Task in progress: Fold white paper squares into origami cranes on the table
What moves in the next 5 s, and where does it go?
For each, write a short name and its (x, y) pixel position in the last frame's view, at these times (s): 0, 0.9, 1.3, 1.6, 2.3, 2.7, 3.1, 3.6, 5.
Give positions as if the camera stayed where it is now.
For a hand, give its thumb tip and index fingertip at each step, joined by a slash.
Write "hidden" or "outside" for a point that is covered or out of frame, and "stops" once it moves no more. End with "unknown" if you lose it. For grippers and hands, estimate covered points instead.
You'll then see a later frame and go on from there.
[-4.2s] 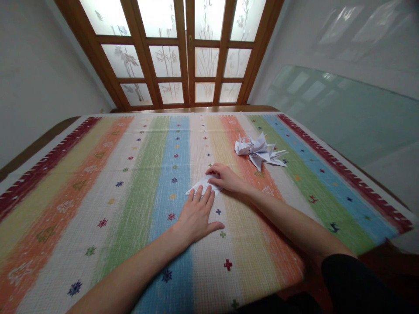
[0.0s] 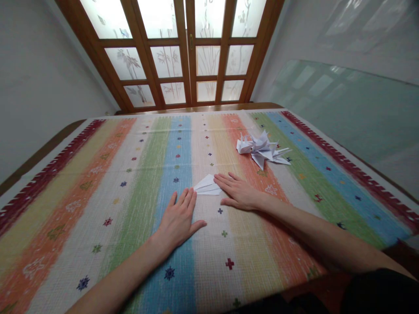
white folded origami paper: (207, 186) (218, 186) (215, 183) (213, 180) (211, 178) (210, 178) (208, 179) (205, 179) (209, 179)
left hand: (205, 221)/(196, 195) (214, 193)/(215, 191) (210, 183)/(213, 184) (207, 177)/(205, 175) (206, 176)/(207, 174) (204, 174)/(204, 172) (199, 174)/(201, 176) (190, 176)/(189, 180) (209, 186)/(206, 181)
right hand: (218, 204)/(211, 182) (231, 185)/(226, 169) (220, 186)/(215, 179) (218, 174)/(218, 176) (212, 172)/(208, 166) (212, 170)/(209, 171) (212, 175)/(209, 177) (212, 177)/(210, 179) (212, 189)/(212, 182)

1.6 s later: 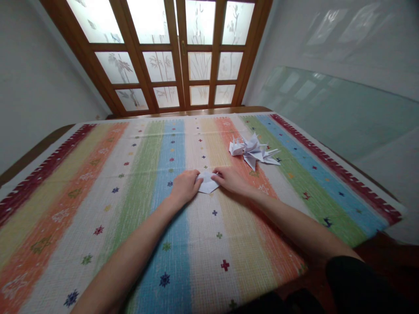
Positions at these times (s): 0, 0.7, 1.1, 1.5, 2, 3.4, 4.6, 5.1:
left hand: (201, 180)/(200, 178) (201, 179)/(201, 177) (199, 177)/(199, 175) (193, 178)/(196, 180) (185, 180)/(184, 184) (203, 189)/(200, 184) (196, 181)/(192, 183) (193, 182)/(190, 185)
right hand: (212, 177)/(212, 178) (206, 174)/(202, 169) (206, 173)/(204, 174) (207, 178)/(204, 180) (206, 180)/(204, 181) (207, 192)/(207, 185) (204, 180)/(208, 186) (204, 182)/(208, 186)

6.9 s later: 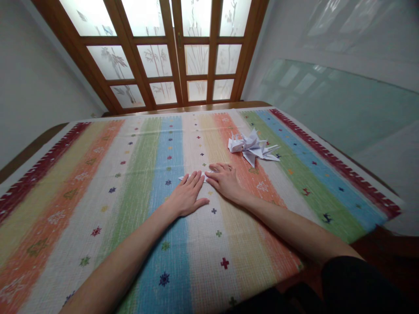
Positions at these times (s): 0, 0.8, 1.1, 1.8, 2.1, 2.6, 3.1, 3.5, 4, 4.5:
white folded origami paper: (202, 177) (213, 173) (207, 159) (199, 168) (199, 167) (199, 165) (199, 165) (198, 164) (194, 168) (193, 165)
left hand: (209, 201)/(205, 177) (205, 179)/(207, 179) (204, 167)/(204, 167) (199, 169)/(191, 169) (199, 171)/(188, 169) (199, 170)/(191, 167) (200, 170)/(188, 166) (199, 171)/(194, 171) (200, 173)/(195, 171) (195, 169)/(194, 168)
right hand: (207, 179)/(203, 175) (223, 175)/(220, 164) (216, 168)/(217, 159) (201, 171)/(207, 167) (201, 171)/(204, 172) (202, 170)/(204, 173) (203, 171)/(204, 173) (204, 172)/(205, 174) (205, 177)/(199, 175) (203, 178)/(198, 174)

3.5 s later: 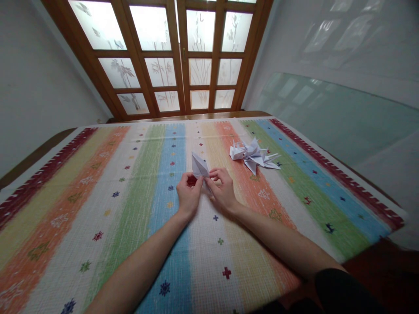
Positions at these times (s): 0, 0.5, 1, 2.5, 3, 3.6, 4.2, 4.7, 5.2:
white folded origami paper: (201, 170) (197, 174) (195, 171) (190, 173) (189, 173) (197, 181) (202, 183) (205, 183) (206, 184)
left hand: (201, 177)/(196, 178) (202, 180)/(198, 177) (198, 175)/(196, 174) (193, 169)/(191, 170) (189, 166)/(188, 170) (198, 175)/(187, 169) (201, 178)/(194, 173) (201, 183)/(202, 177) (206, 187)/(202, 180)
right hand: (207, 178)/(208, 181) (207, 183)/(201, 182) (205, 184)/(201, 180) (195, 186)/(200, 190) (196, 189)/(195, 187) (204, 183)/(204, 175) (203, 180)/(205, 180) (209, 179)/(206, 177) (211, 185)/(207, 179)

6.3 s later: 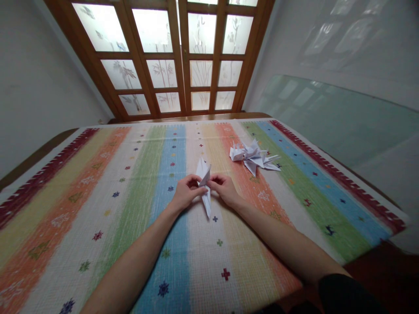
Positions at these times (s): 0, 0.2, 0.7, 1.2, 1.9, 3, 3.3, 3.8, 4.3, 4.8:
left hand: (207, 189)/(201, 184) (207, 185)/(202, 185) (205, 182)/(200, 186) (204, 181)/(194, 182) (201, 183)/(200, 181) (205, 183)/(200, 185) (206, 184)/(198, 185) (206, 185)/(197, 180) (200, 177)/(194, 176) (206, 182)/(198, 177)
right hand: (206, 183)/(208, 184) (207, 181)/(209, 183) (206, 181)/(210, 184) (206, 182)/(213, 177) (206, 184)/(207, 178) (206, 182)/(209, 182) (208, 183)/(213, 179) (208, 184)/(213, 174) (205, 185)/(209, 184) (208, 182)/(213, 185)

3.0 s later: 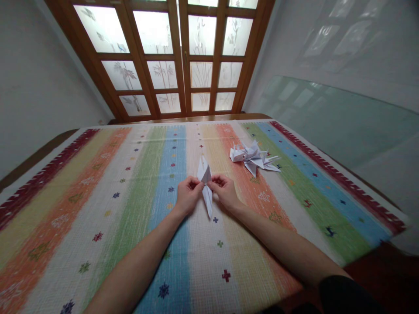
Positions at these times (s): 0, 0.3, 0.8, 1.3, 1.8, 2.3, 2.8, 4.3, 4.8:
white folded origami paper: (206, 185) (207, 186) (207, 187) (204, 187) (207, 185) (206, 178) (198, 180) (206, 174) (205, 176)
left hand: (205, 184)/(201, 186) (207, 185)/(199, 186) (207, 185)/(197, 180) (201, 178)/(194, 176) (206, 182)/(198, 178) (209, 185)/(204, 184) (200, 179)/(194, 176) (205, 182)/(200, 182) (211, 188)/(204, 183)
right hand: (206, 183)/(209, 183) (208, 183)/(213, 180) (209, 185)/(213, 175) (205, 185)/(210, 185) (208, 183)/(214, 186) (206, 188)/(209, 188) (206, 193)/(198, 186) (207, 183)/(209, 181) (203, 191)/(209, 185)

